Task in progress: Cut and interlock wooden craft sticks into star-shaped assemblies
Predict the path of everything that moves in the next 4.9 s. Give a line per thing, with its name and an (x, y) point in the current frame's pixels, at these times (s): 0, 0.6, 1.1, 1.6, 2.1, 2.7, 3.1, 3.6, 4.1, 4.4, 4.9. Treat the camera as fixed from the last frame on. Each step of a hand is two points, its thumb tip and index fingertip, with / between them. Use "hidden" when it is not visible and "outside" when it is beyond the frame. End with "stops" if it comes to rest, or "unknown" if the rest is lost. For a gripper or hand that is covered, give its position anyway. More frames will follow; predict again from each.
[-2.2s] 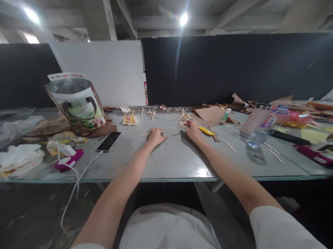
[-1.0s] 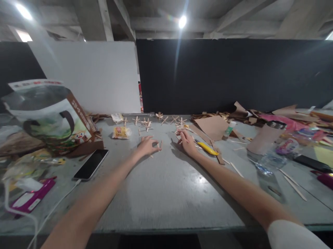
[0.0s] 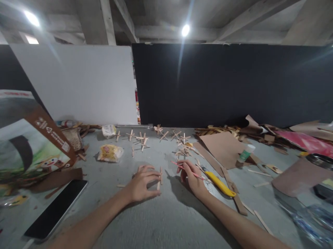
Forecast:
pink pencil: (189, 172) (190, 174) (191, 176) (182, 180) (185, 182) (183, 181) (183, 182) (183, 184) stops
short wooden craft stick: (161, 175) (150, 154) stops
left hand: (161, 195)/(162, 182) (162, 191)/(166, 178) (162, 186)/(163, 171) (164, 187)/(163, 177) (164, 188)/(165, 175) (164, 189)/(164, 174) (165, 193)/(166, 176) (166, 196)/(167, 176) (164, 188)/(167, 177) (163, 191)/(165, 176) (163, 192)/(166, 177)
right hand: (182, 162)/(176, 165) (179, 166)/(175, 169) (179, 166)/(175, 171) (172, 174)/(168, 173) (176, 176)/(169, 169) (171, 178)/(166, 180) (170, 180)/(167, 180) (168, 185)/(169, 186) stops

